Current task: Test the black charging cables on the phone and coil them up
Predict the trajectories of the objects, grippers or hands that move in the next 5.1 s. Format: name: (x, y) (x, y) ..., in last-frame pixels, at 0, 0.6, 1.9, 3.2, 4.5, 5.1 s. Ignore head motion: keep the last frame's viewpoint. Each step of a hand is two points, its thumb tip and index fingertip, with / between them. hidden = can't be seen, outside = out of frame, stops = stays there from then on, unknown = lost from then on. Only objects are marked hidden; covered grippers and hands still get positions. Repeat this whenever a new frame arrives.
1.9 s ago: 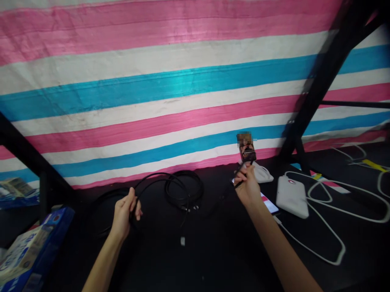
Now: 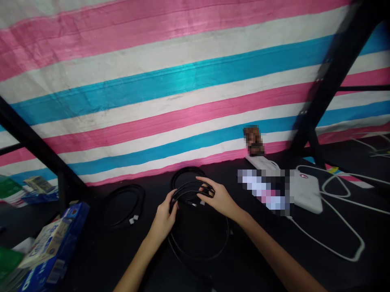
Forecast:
black charging cable: (199, 221) (194, 201) (185, 187) (183, 188) (190, 213) (194, 217)
left hand: (179, 203)/(177, 190) (172, 193)/(175, 204) (175, 196)/(171, 195) (175, 197)/(169, 196) (168, 196)/(167, 190) (174, 199)/(174, 193)
right hand: (200, 193)/(196, 180) (207, 179)/(201, 177) (201, 187)/(199, 181) (196, 188)/(197, 178) (201, 192)/(197, 184) (203, 189)/(195, 182)

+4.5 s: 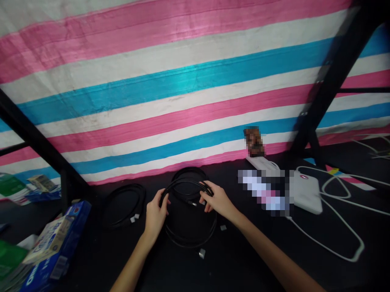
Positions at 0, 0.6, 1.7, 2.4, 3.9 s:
black charging cable: (190, 213) (194, 217) (189, 189) (186, 186) (189, 184)
left hand: (169, 196)/(168, 189) (175, 199)/(174, 193) (175, 195)/(178, 205) (178, 195)/(178, 195) (162, 193)/(157, 184)
right hand: (201, 192)/(198, 184) (203, 189)/(196, 182) (199, 189)/(197, 185) (196, 192)/(197, 184) (208, 184)/(210, 173)

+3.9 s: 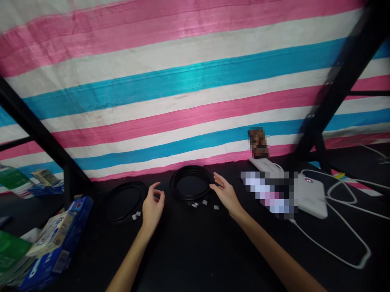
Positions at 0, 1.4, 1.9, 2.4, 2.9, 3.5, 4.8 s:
black charging cable: (125, 203) (150, 203) (147, 197) (145, 194) (138, 187) (139, 187) (140, 192)
left hand: (164, 191)/(160, 183) (130, 200)/(127, 196) (129, 185)/(127, 183) (126, 182)/(126, 188) (114, 184)/(118, 178) (117, 184)/(119, 179) (113, 190)/(117, 182)
right hand: (211, 184)/(213, 173) (213, 183)/(211, 179) stops

